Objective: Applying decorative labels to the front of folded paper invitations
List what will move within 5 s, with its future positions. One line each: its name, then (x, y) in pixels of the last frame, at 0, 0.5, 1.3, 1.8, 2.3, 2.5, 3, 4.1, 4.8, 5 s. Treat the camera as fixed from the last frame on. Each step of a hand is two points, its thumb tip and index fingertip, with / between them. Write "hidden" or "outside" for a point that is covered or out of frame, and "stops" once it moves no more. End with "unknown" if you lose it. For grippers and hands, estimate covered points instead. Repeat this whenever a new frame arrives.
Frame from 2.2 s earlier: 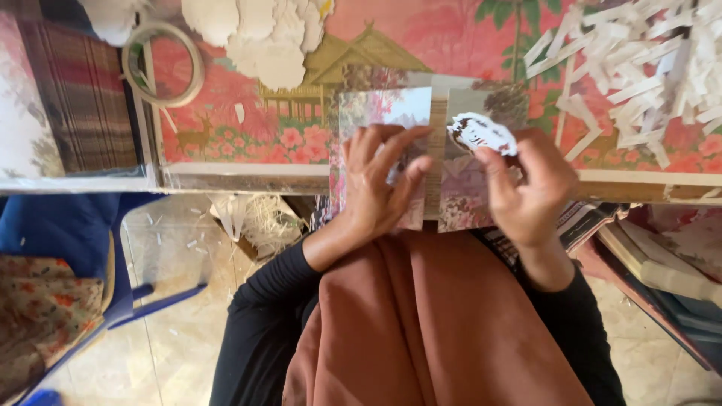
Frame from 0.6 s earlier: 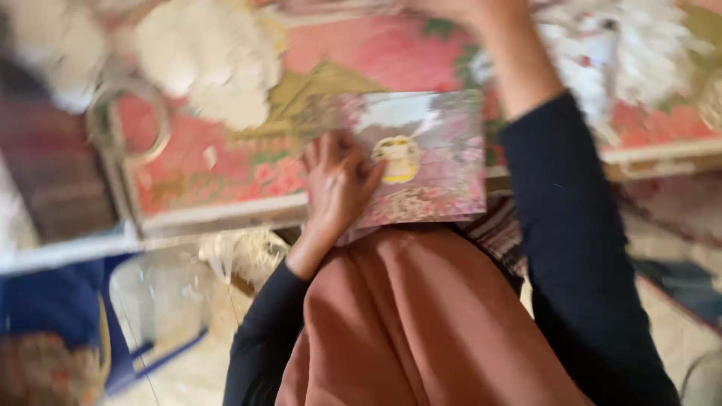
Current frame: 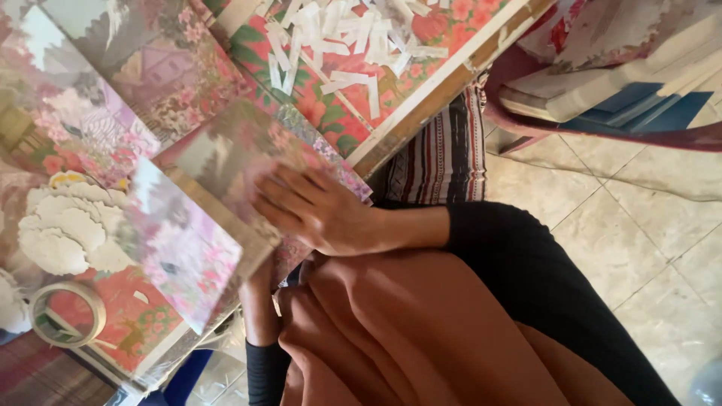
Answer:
floral folded invitation: (231, 209) (273, 208) (248, 228) (248, 228) (248, 228) (244, 230) (273, 206) (274, 199) hidden hidden
floral folded invitation: (124, 79) (124, 79) (124, 79) (124, 79) (124, 79) (124, 79) hidden (173, 163) (249, 216) (252, 217)
white and gold monogram label: hidden hidden (180, 267) (228, 235) (224, 220) (244, 201) (257, 223) (259, 220) hidden hidden
left hand: (255, 219)/(254, 237) (132, 261)/(124, 264) (199, 260)/(190, 266) (244, 240)/(250, 259) (221, 237)/(228, 247) (195, 259)/(195, 232) (237, 235)/(240, 236) (255, 226)/(237, 244) (77, 255)/(41, 268) (104, 249)/(44, 271)
right hand: (277, 216)/(252, 199) (310, 255)/(296, 224) (187, 275)/(169, 257) (213, 230)/(222, 225) (244, 221)/(240, 186) (254, 199)/(268, 190) (264, 210)/(255, 199) (195, 123)/(169, 115) (305, 243)/(275, 216) (311, 254)/(275, 216)

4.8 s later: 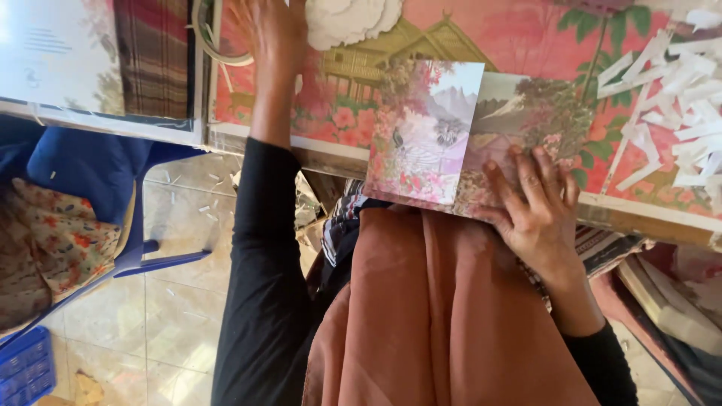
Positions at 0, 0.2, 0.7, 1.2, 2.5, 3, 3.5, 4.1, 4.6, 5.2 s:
white and gold monogram label: hidden hidden (494, 134) (515, 149) (463, 139) (462, 140) (461, 138) hidden hidden hidden
white and gold monogram label: hidden hidden hidden hidden hidden hidden hidden (333, 22) (504, 140) (528, 140)
left hand: outside (328, 15)/outside (494, 149)/(492, 129) (505, 172)/(520, 156) (455, 131)/(430, 137) (452, 137)/(426, 138) (447, 134)/(427, 128) (325, 30)/outside (494, 161)/(502, 149) (508, 156)/(519, 138)
right hand: (482, 206)/(490, 163) (470, 216)/(489, 164) (505, 146)/(525, 118) (526, 145)/(529, 145) (473, 135)/(486, 126) (483, 106)/(508, 84) unknown

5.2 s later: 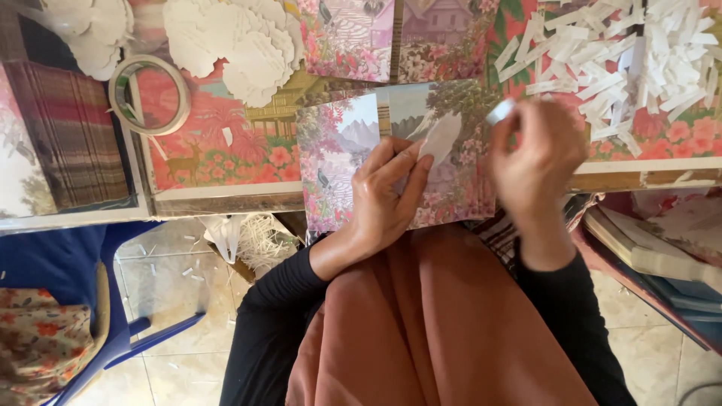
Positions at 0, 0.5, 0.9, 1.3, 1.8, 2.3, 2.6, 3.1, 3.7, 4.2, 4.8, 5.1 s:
floral folded invitation: (395, 36) (395, 36) (395, 36) (395, 36) (393, 57) (534, 37) (397, 154) stops
white and gold monogram label: (440, 139) (418, 143) (391, 156) (387, 161) (389, 158) (400, 157) hidden hidden hidden hidden hidden hidden
white and gold monogram label: hidden hidden hidden hidden hidden hidden hidden (260, 61) (431, 149) (439, 136) (410, 84) (410, 84)
white tape backing strip: (500, 112) (485, 97) (485, 97) (485, 97) (485, 97) hidden hidden hidden hidden hidden hidden hidden
left hand: (427, 157)/(431, 138) (366, 145)/(370, 133) (366, 148)/(361, 154) (375, 154)/(355, 168) (385, 153)/(362, 152) (393, 150)/(370, 155) (317, 127)/(322, 114) (257, 71)/(244, 64) (438, 167)/(439, 163) (427, 154)/(430, 157) (373, 147)/(368, 124) (381, 157)/(372, 130)
right hand: (513, 113)/(510, 113) (433, 150)/(446, 144) (407, 148)/(411, 136) (400, 155)/(407, 146) (471, 34)/(513, 10) (620, 70)/(620, 93) (495, 169)/(508, 131) (474, 179)/(483, 155) (442, 135)/(447, 118) (495, 109)/(499, 108) (450, 125)/(454, 124) (452, 78)/(421, 65)

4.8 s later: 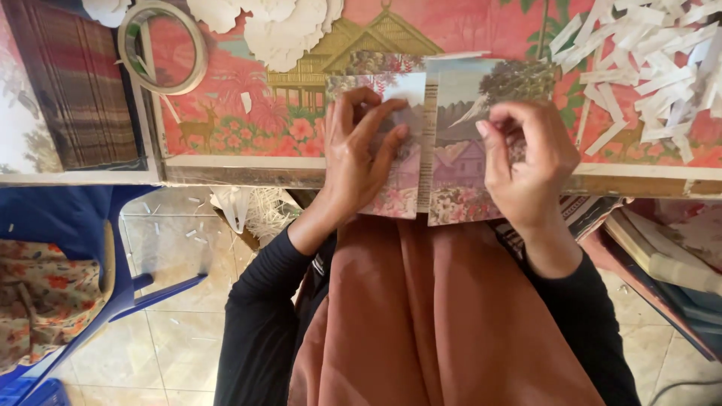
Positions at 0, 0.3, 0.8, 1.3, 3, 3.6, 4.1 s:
floral folded invitation: (430, 142) (428, 140) (429, 134) (432, 133) (447, 131) (450, 136) (450, 136)
white and gold monogram label: (457, 55) (457, 55) (487, 92) (435, 139) (448, 127) stops
left hand: (405, 127)/(401, 100) (409, 138)/(403, 108) (413, 131)/(405, 101) (413, 135)/(403, 136) (419, 129)/(397, 99) (251, 3)/outside outside
right hand: (496, 110)/(500, 110) (500, 56)/(469, 38) (488, 98)/(487, 80) (438, 145)/(438, 112) unknown

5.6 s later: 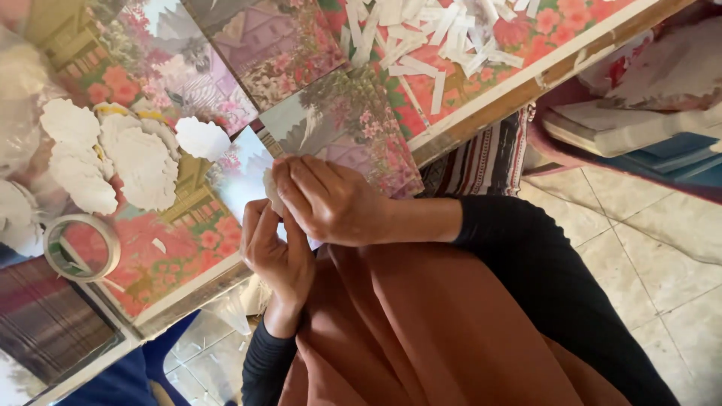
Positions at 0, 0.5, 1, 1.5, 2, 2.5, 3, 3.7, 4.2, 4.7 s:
floral folded invitation: (316, 158) (316, 158) (336, 164) (339, 161) (337, 160) (332, 163) (330, 161) hidden hidden hidden
floral folded invitation: (214, 51) (214, 51) (214, 51) (214, 51) (214, 51) (247, 80) (268, 46) (315, 172) (326, 161) (326, 161)
white and gold monogram label: (274, 189) (288, 176) (310, 171) (312, 181) (309, 181) (309, 184) (309, 183) hidden hidden hidden
white and gold monogram label: (203, 139) (203, 139) (203, 139) (203, 139) (203, 139) (203, 139) (203, 139) (199, 148) (182, 156) (225, 195)
left hand: (284, 203)/(292, 221) (287, 194)/(291, 189) (282, 194)/(287, 198) (302, 189)/(294, 206) (303, 188)/(283, 195) (301, 188)/(282, 193) (301, 189)/(282, 195) (223, 160)/(197, 178) (201, 164)/(167, 169) (224, 206)/(217, 215)
right hand: (280, 180)/(278, 166) (298, 208)/(300, 156) (321, 165)/(316, 146) (323, 171)/(316, 155) (295, 138)/(305, 114) (278, 47)/outside outside (380, 158)/(382, 132) (474, 113)/(478, 90) (550, 90)/(564, 75)

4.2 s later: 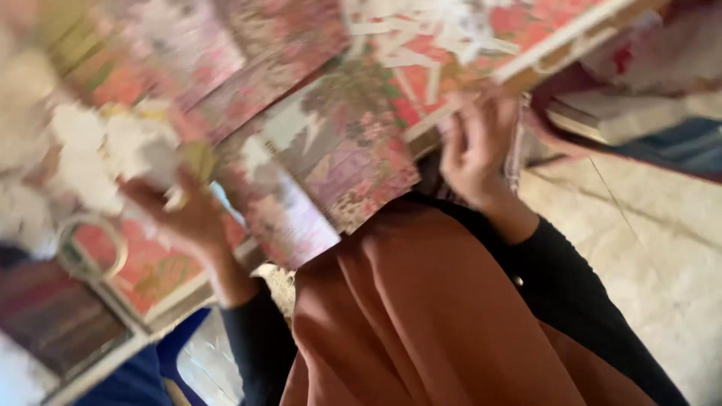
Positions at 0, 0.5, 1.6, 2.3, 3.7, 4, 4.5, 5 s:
white and gold monogram label: (161, 167) (202, 206) (225, 216) (270, 199) (292, 209) (259, 213) (277, 197) (284, 182)
left hand: (182, 174)/(148, 181) (200, 216)/(192, 226) (221, 221)/(218, 240) (271, 205)/(258, 211) (292, 219)/(295, 217) (279, 221)/(267, 200) (283, 211)/(275, 195) (280, 211)/(250, 188)
right hand: (448, 118)/(451, 95) (537, 90)/(550, 75) (516, 81)/(548, 74) (420, 284)/(406, 288) (303, 188)/(294, 170) (270, 194)/(271, 182) (305, 161)/(308, 160) (293, 198)/(296, 168)

